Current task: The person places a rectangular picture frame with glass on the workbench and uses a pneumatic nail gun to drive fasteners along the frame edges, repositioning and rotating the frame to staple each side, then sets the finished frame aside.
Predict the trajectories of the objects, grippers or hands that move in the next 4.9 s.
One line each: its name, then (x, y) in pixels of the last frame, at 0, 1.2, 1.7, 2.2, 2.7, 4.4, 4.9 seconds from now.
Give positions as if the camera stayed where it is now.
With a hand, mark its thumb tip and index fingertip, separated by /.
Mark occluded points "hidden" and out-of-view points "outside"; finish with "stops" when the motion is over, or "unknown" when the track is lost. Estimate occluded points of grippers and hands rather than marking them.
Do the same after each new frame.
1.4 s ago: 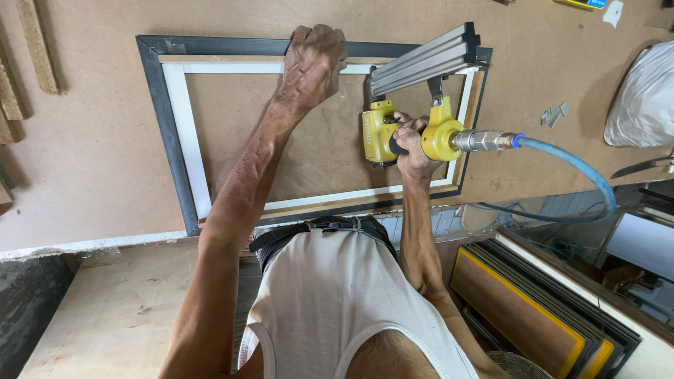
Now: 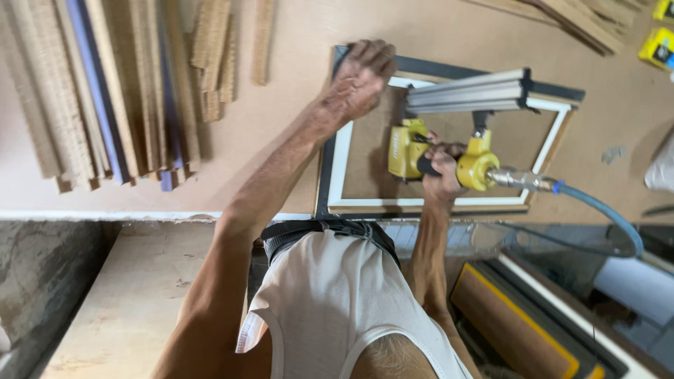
yellow pneumatic nail gun: (437, 142) (455, 117) (460, 120) (461, 121) (461, 118) (458, 111) (456, 113)
short wooden strip: (263, 40) (263, 40) (293, 71) (334, 78) (337, 81) (341, 98) (341, 98)
left hand: (378, 72)/(389, 61) (282, 95)/(275, 93) (284, 93)/(282, 91) (323, 95)/(323, 97) (337, 95)/(321, 90) unknown
right hand: (441, 157)/(455, 150) (450, 131)/(456, 131) (458, 133)/(464, 131) (461, 139)/(466, 143) (463, 133)/(470, 131) (462, 124)/(469, 118) (459, 127)/(464, 125)

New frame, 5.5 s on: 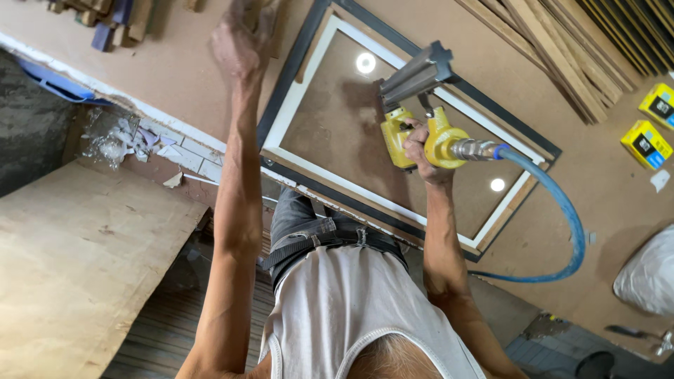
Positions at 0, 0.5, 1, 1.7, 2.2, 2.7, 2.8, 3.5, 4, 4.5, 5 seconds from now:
yellow pneumatic nail gun: (419, 124) (391, 123) (419, 118) (427, 118) (432, 117) (430, 114) (430, 114) (429, 112) (414, 63) (397, 42) (401, 42)
short wooden strip: (314, 47) (314, 47) (314, 47) (314, 47) (314, 47) (314, 47) (314, 47) (318, 31) (318, 32) (320, 32) (324, 32)
short wooden strip: (280, 26) (280, 26) (280, 26) (280, 26) (278, 3) (278, 4) (277, 4) (238, 48) stops
short wooden strip: (256, 13) outside outside outside outside hidden hidden hidden hidden hidden hidden
left hand: (268, 5)/outside outside/(221, 11) (245, 9)/(233, 3) outside (287, 8)/(275, 1) (276, 10)/outside (269, 14)/outside (316, 44)/(310, 41) (319, 51)/(314, 49) (324, 56)/(315, 51) (325, 56)/(317, 51)
right hand: (409, 143)/(414, 149) (376, 151)/(387, 139) (410, 137)/(414, 141) (428, 132)/(434, 127) (429, 133)/(435, 132) (428, 132)/(434, 124) (428, 132)/(433, 123) (431, 136)/(436, 132) (421, 91)/(426, 86) (406, 70)/(412, 64) (408, 69)/(415, 63)

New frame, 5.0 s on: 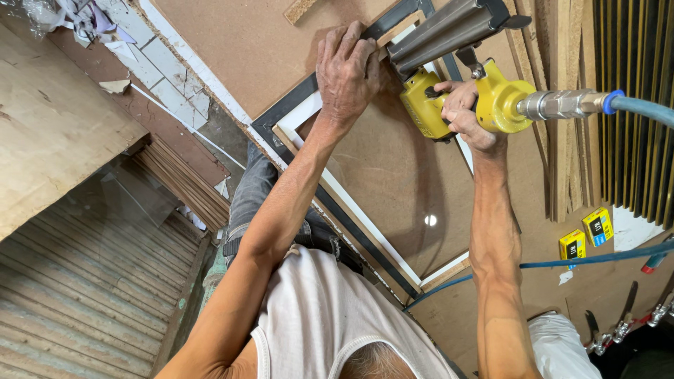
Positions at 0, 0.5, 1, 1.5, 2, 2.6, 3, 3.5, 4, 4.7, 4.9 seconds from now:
yellow pneumatic nail gun: (460, 86) (463, 100) (465, 95) (462, 92) (459, 85) (461, 86) (454, 94) (408, 109) (398, 116) (402, 120) (404, 125)
short wooden strip: (300, 9) (300, 9) (300, 9) (300, 9) (305, 4) (315, 89) (312, 91) (316, 94) stops
left hand: (374, 54)/(369, 45) (354, 79)/(342, 46) (355, 70)/(354, 53) (353, 69)/(352, 52) (309, 6)/outside (308, 89)/(311, 80) (310, 94)/(311, 83) (319, 87)/(313, 82) (330, 98)/(314, 83) (330, 99)/(317, 84) (316, 90)/(313, 87)
right hand: (453, 114)/(463, 113) (455, 130)/(468, 125) (459, 128)/(466, 122) (453, 121)/(462, 121) (450, 112)/(459, 114) (452, 109)/(459, 110) (442, 119)/(450, 121) (403, 135)/(411, 136) (393, 144)/(399, 145) (396, 148)/(401, 148) (404, 156)/(409, 154)

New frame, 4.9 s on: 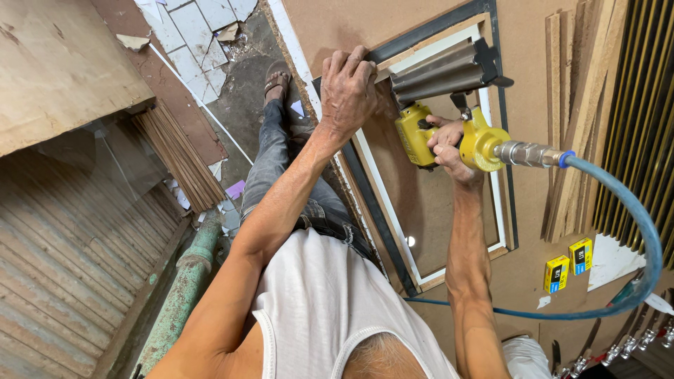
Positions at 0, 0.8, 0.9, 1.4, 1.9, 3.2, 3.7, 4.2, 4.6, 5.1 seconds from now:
yellow pneumatic nail gun: (447, 121) (451, 340) (447, 341) (454, 326) stops
black picture frame with glass: (421, 149) (414, 164) (416, 164) (422, 184) outside hidden hidden hidden hidden hidden
black picture frame with glass: hidden hidden hidden hidden outside outside outside outside (434, 171) (442, 177)
short wooden strip: (453, 32) (441, 36) (444, 39) (480, 57) outside hidden hidden hidden hidden hidden
short wooden strip: (380, 74) (341, 51) (344, 53) (342, 92) outside hidden hidden hidden hidden hidden
left hand: (370, 74)/(369, 70) (381, 38)/(376, 25) (382, 42)/(375, 28) (439, 66)/(429, 77) outside outside outside outside (354, 28)/(340, 21) (477, 96)/(481, 87)
right hand: (442, 148)/(449, 146) (457, 364)/(451, 360) (455, 366)/(450, 360) (379, 287)/(385, 257) outside (623, 174)/(633, 169) outside (618, 279)/(598, 282) (416, 272)/(418, 274) (417, 318)/(417, 315)

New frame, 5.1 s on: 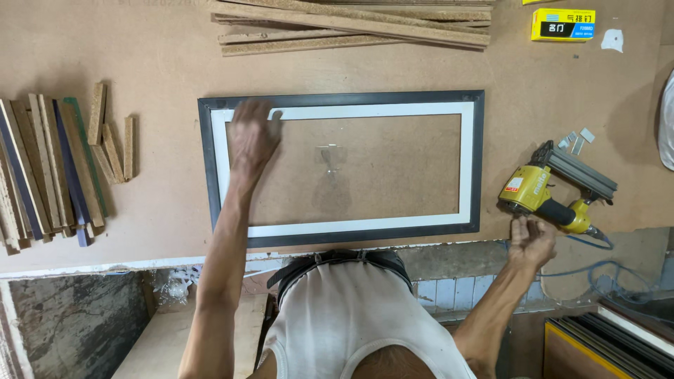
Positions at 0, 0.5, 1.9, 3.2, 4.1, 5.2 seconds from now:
yellow pneumatic nail gun: (550, 192) (564, 191) (538, 188) (478, 156) (405, 152) (309, 164)
long wooden strip: (353, 23) (346, 44) (341, 113) (333, 121) (333, 113) (330, 108)
left hand: (278, 111)/(270, 106) (334, 37)/(336, 31) (397, 109)/(398, 101) (411, 110)/(411, 107) (347, 113)/(348, 108) (264, 115)/(270, 106)
right hand: (542, 217)/(540, 214) (581, 188)/(584, 191) (539, 188)/(556, 181) (477, 167)/(484, 165) (408, 166)/(416, 156) (308, 175)/(312, 176)

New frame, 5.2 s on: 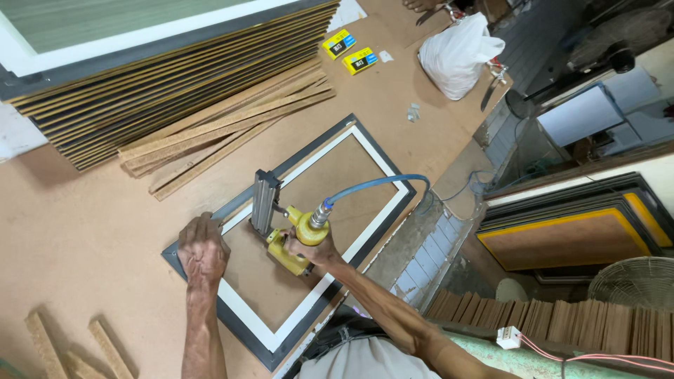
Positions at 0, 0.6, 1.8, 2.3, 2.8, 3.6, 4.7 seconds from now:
yellow pneumatic nail gun: (286, 232) (291, 232) (279, 233) (307, 227) (309, 198) (297, 201) (220, 210)
short wooden strip: (111, 347) (111, 347) (111, 347) (111, 347) (88, 343) (181, 270) (194, 275)
long wooden strip: (276, 181) (263, 187) (257, 192) stops
left hand: (216, 228)/(216, 218) (209, 236)/(203, 220) (211, 235)/(210, 223) (189, 256)/(172, 246) (107, 355)/(92, 354) (186, 277)/(180, 273) (198, 270)/(189, 273)
right hand: (288, 242)/(293, 240) (297, 245)/(299, 232) (284, 243)/(285, 234) (315, 236)/(318, 231) (315, 200)/(313, 189) (311, 208)/(313, 205) (246, 211)/(243, 206)

